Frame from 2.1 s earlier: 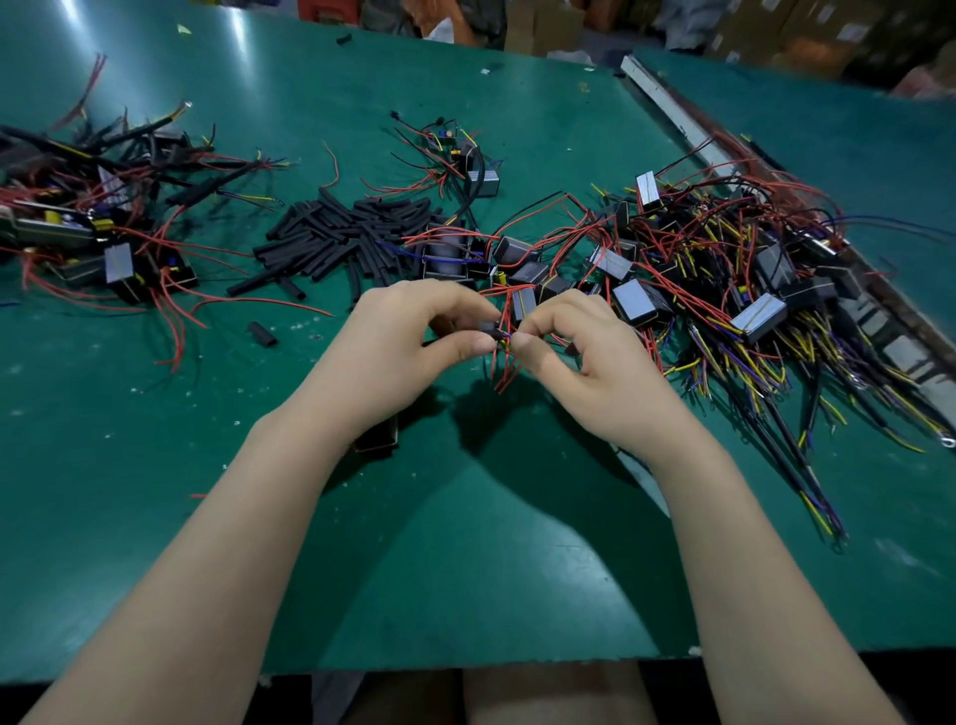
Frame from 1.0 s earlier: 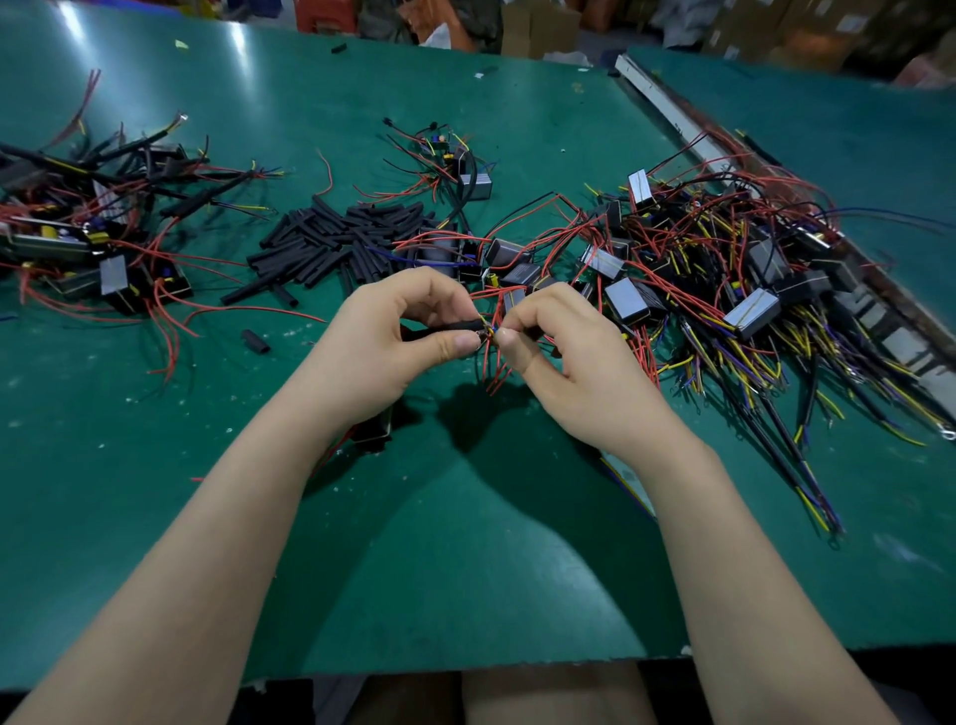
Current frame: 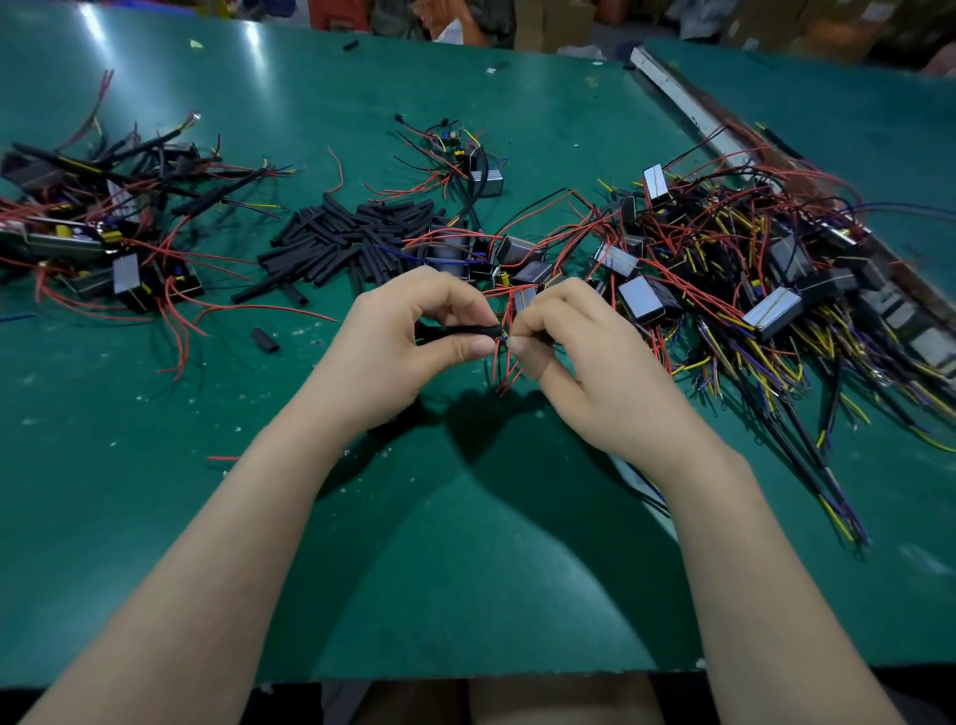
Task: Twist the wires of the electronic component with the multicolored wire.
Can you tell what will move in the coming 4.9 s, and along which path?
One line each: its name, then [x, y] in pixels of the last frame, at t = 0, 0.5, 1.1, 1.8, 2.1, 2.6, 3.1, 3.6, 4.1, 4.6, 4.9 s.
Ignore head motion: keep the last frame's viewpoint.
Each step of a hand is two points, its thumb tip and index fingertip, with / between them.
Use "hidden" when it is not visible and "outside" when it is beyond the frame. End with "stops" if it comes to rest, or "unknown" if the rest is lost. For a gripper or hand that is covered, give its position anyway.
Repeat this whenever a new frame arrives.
black electronic components with red wires: [436, 332] [323, 366] [306, 378] [388, 403] [401, 413] [415, 387] [394, 406] [386, 415] [408, 417] [396, 428] [394, 429]
black-sleeved multicolored wire: [556, 350] [551, 365] [546, 367] [565, 316] [578, 316] [588, 315] [563, 337] stops
left hand: [492, 345]/[493, 320] [495, 359]/[499, 341] [470, 317]/[476, 314] [434, 248]/[450, 263] [452, 288]/[461, 350] [471, 335]/[475, 328] [478, 332]/[487, 331] [483, 334]/[485, 338] [499, 317]/[498, 317] [492, 338]/[487, 349] [491, 338]/[487, 348]
right hand: [517, 338]/[518, 340] [513, 355]/[513, 355] [495, 367]/[499, 360] [527, 319]/[525, 296] [537, 321]/[537, 300] [545, 300]/[533, 309] [520, 327]/[515, 337] [519, 323]/[514, 333] [531, 308]/[523, 324] [507, 322]/[496, 326] [516, 313]/[519, 324]

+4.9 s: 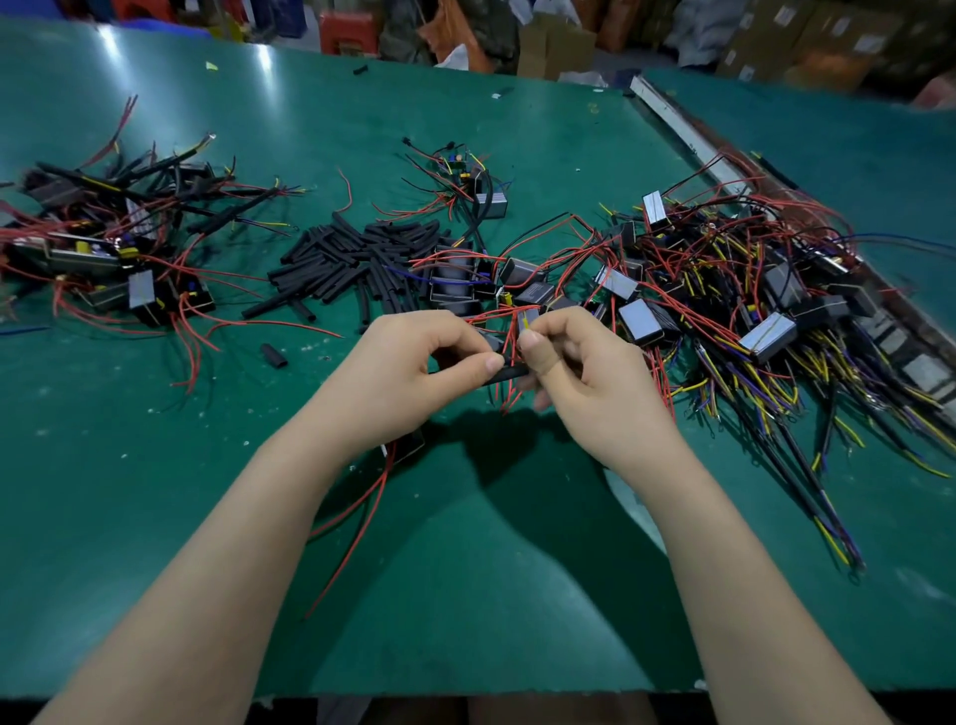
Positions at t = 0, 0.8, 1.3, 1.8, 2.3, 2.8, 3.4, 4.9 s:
black-sleeved multicolored wire: [565, 356] [522, 377] [551, 379] [565, 353] [563, 364] [561, 357] [567, 357] [559, 364]
left hand: [496, 359]/[492, 369] [504, 375]/[492, 386] [501, 369]/[517, 365] [500, 361]/[502, 356] [501, 368]/[504, 359] [503, 361]/[501, 352] [508, 352]/[506, 346] [481, 344]/[481, 344]
right hand: [520, 335]/[524, 346] [509, 348]/[506, 350] [512, 353]/[506, 356] [523, 331]/[516, 326] [518, 345]/[528, 330] [511, 340]/[511, 327] [515, 335]/[513, 348] [522, 360]/[523, 380]

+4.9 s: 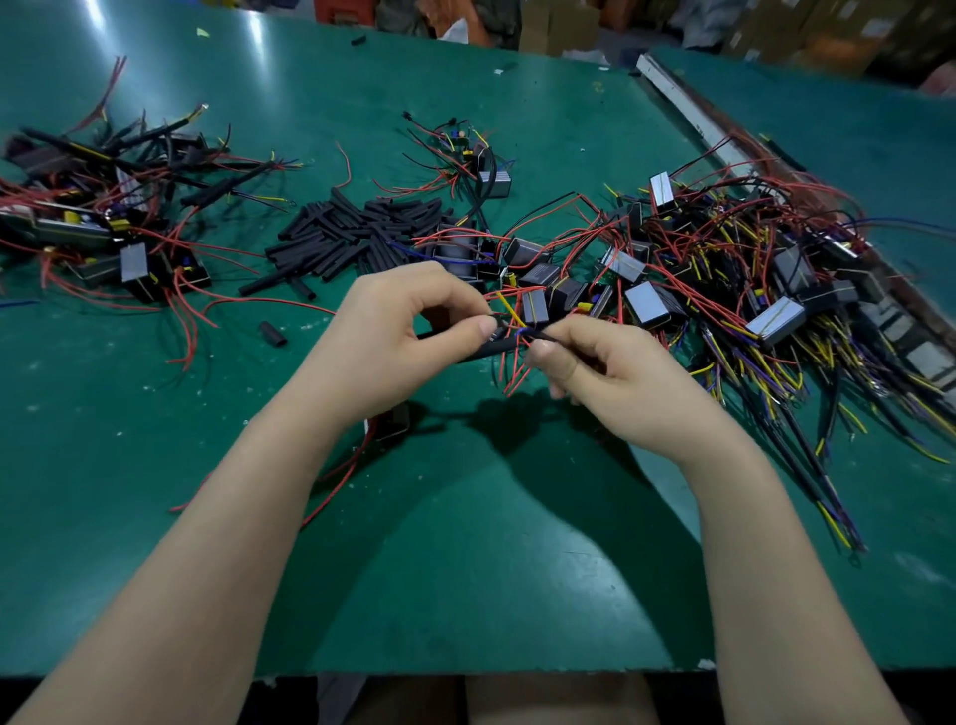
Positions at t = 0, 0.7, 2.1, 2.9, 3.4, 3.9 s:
black electronic components with red wires: [387, 425] [377, 430] [404, 421] [324, 386] [418, 415] [347, 368]
black-sleeved multicolored wire: [568, 345] [564, 359] [586, 334] [572, 348] [540, 314] [530, 195]
left hand: [488, 323]/[488, 323] [512, 356]/[509, 352] [498, 333]/[481, 323] [507, 332]/[500, 327] [506, 330]/[489, 332] [392, 212]/[411, 248]
right hand: [530, 340]/[531, 361] [510, 341]/[510, 356] [559, 315]/[541, 293] [533, 331]/[533, 271] [562, 300]/[568, 252] [642, 265]/[664, 232]

